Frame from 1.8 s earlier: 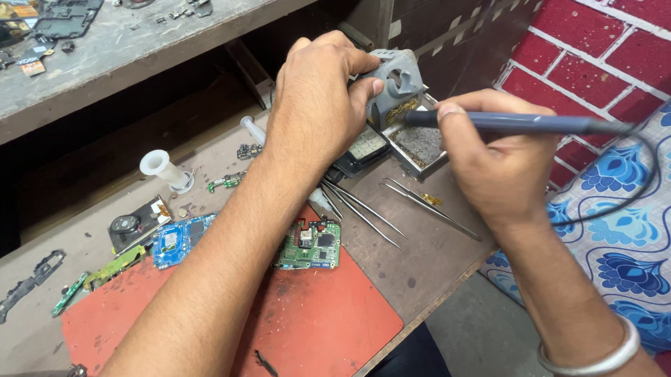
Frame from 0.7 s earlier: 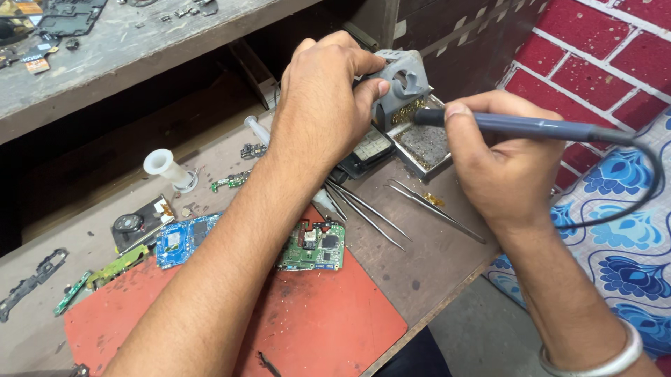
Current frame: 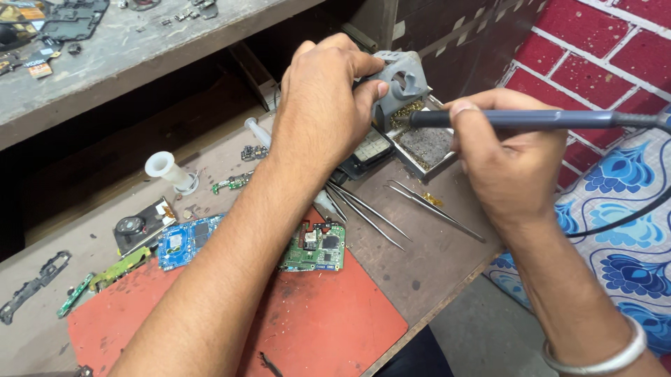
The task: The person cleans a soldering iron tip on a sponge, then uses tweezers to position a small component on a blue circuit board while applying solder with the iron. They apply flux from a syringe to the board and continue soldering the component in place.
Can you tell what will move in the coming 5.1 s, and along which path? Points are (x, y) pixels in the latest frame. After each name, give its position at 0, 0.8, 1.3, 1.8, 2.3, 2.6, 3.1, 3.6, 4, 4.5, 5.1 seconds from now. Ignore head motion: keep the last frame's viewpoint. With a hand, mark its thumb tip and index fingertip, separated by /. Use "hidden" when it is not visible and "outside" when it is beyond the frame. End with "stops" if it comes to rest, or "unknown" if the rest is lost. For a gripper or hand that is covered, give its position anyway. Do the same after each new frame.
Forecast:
blue-grey soldering iron: (505, 119) (508, 118) (534, 108) (521, 115) (503, 116) (503, 123) (508, 118) (502, 120) (502, 124) (509, 119) (502, 125)
right hand: (461, 106)/(449, 115) (457, 97)/(448, 107) (522, 84)/(504, 100) (468, 85)/(466, 97) (438, 108)/(442, 110) (438, 119)/(439, 111) (445, 105)/(443, 109) (440, 106)/(445, 93) (440, 110)/(441, 102) (454, 117)/(451, 110) (445, 109)/(446, 99)

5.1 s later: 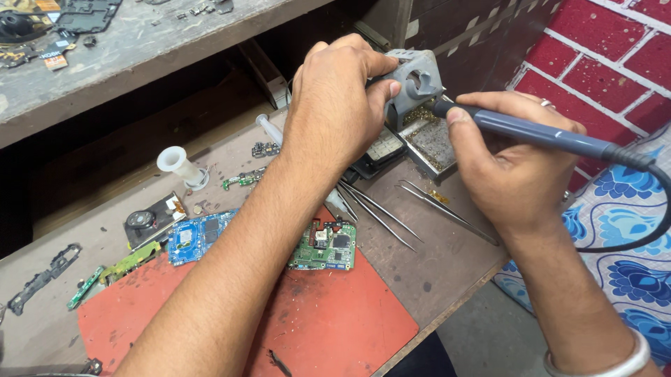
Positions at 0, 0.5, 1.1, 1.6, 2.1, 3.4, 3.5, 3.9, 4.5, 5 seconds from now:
blue-grey soldering iron: (520, 128) (524, 124) (516, 129) (522, 123) (522, 121) (528, 128) (553, 120) (564, 127) (503, 166) (462, 159)
white plastic spool: (183, 168) (183, 168) (183, 168) (183, 168) (183, 168) (183, 168) (183, 168) (183, 168) (183, 168) (200, 159)
left hand: (396, 85)/(394, 62) (395, 85)/(393, 62) (393, 88)/(391, 65) (395, 86)/(391, 62) (394, 83)/(392, 61) (395, 85)/(393, 62) (395, 86)/(393, 65) (391, 79)/(392, 52) (198, 170)/(190, 136) (196, 167)/(199, 138)
right hand: (461, 110)/(462, 100) (463, 120)/(464, 109) (458, 123)/(459, 112) (462, 118)/(462, 111) (461, 120)/(459, 111) (472, 109)/(466, 116) (504, 102)/(497, 113) (563, 106)/(533, 120) (499, 156)/(478, 156) (454, 155)/(437, 156)

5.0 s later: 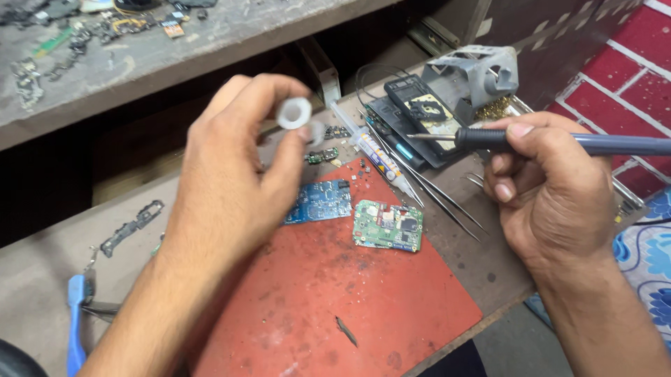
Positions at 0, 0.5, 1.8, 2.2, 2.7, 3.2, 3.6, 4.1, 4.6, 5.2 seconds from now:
white plastic spool: (300, 119) (366, 122) (384, 112) (384, 114) (383, 114) (383, 114) (384, 113) (385, 114) (385, 113) (274, 116)
left hand: (294, 127)/(300, 100) (374, 145)/(383, 77) (373, 140)/(378, 110) (378, 141)/(380, 114) (377, 140)/(380, 111) (378, 141)/(381, 111) (378, 140)/(381, 112) (378, 142)/(381, 115) (380, 142)/(383, 116) (270, 133)/(269, 83)
right hand: (531, 137)/(514, 138) (526, 131)/(497, 133) (517, 132)/(498, 134) (516, 132)/(496, 135) (515, 133)/(492, 136) (514, 134)/(492, 138) (515, 133)/(495, 137) (514, 135)/(492, 137) (512, 135)/(491, 136) (512, 136)/(487, 135)

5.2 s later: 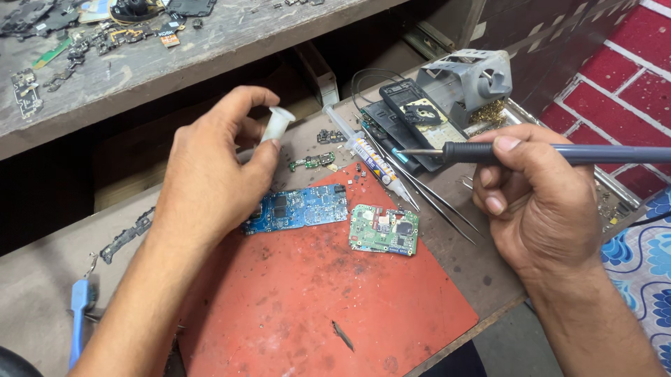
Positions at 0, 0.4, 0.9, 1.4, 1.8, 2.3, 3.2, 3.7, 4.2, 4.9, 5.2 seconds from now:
blue-grey soldering iron: (528, 153) (531, 154) (551, 149) (554, 150) (559, 147) (580, 142) (551, 152) (549, 153) (555, 151) (607, 138) (608, 136)
white plastic spool: (276, 128) (262, 148) stops
green circuit board: (384, 230) (384, 230) (384, 230) (389, 232) (399, 230) (408, 139) (393, 147) stops
blue circuit board: (297, 208) (297, 208) (297, 208) (297, 208) (297, 208) (297, 208) (315, 204) (335, 212) (352, 226) (321, 204) (321, 204)
long metal tweezers: (432, 200) (432, 200) (432, 200) (432, 200) (432, 200) (432, 200) (432, 200) (432, 200) (432, 200) (484, 233) (504, 178)
left hand: (272, 143)/(272, 93) (269, 163)/(256, 130) (370, 252)/(383, 197) (364, 265)/(375, 216) (377, 236)/(390, 206) (387, 126)/(414, 114) (327, 233)/(328, 180) (313, 238)/(345, 197) (340, 234)/(375, 200) (464, 229)/(473, 230) (487, 198)/(496, 175)
right hand: (512, 145)/(487, 144) (513, 146)/(488, 145) (547, 141)/(518, 139) (543, 137)/(514, 135) (559, 131)/(526, 133) (583, 127)/(552, 125) (553, 140)/(520, 142) (543, 141)/(516, 139) (553, 141)/(523, 137) (629, 126)/(580, 133) (633, 127)/(582, 135)

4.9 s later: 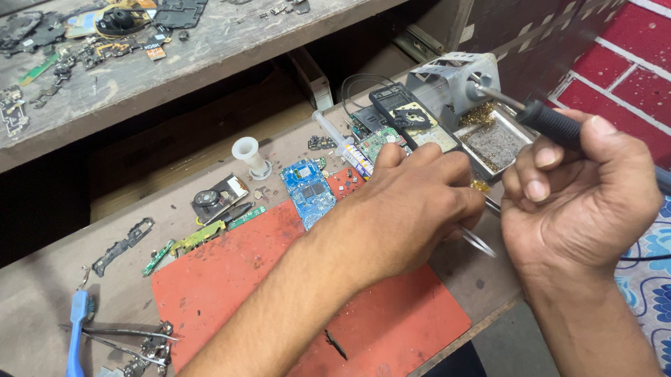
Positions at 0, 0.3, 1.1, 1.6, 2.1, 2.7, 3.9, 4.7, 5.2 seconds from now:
blue-grey soldering iron: (587, 138) (588, 135) (460, 159) (447, 172) (445, 189) (438, 193) (442, 200) (440, 201) (443, 211)
long metal tweezers: (467, 236) (465, 186) (235, 183) (215, 197) (223, 182) (238, 189) (235, 188) (246, 193) (244, 192)
left hand: (453, 231)/(461, 231) (466, 202)/(473, 179) (239, 195)/(237, 171) (260, 210)/(252, 197) (277, 197)/(276, 186) (284, 200)/(283, 194) (284, 197)/(285, 194) (298, 204)/(297, 201) (297, 203)/(297, 202)
right hand: (607, 125)/(561, 134) (611, 126)/(563, 136) (429, 155)/(397, 143) (411, 172)/(384, 153) (380, 202)/(374, 182) (374, 210)/(366, 196) (383, 221)/(376, 204) (378, 221)/(373, 210) (379, 224)/(375, 214)

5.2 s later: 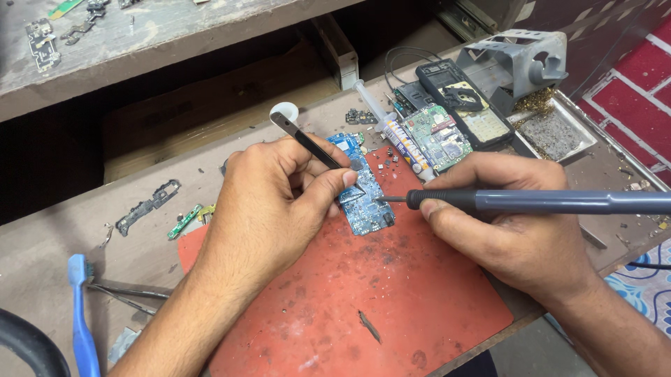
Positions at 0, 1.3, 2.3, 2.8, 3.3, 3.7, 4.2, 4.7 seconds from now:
blue-grey soldering iron: (510, 201) (513, 195) (513, 194) (514, 192) (521, 193) stops
right hand: (432, 207)/(428, 196) (437, 203)/(429, 193) (438, 203)/(431, 193) (439, 200)/(433, 193) stops

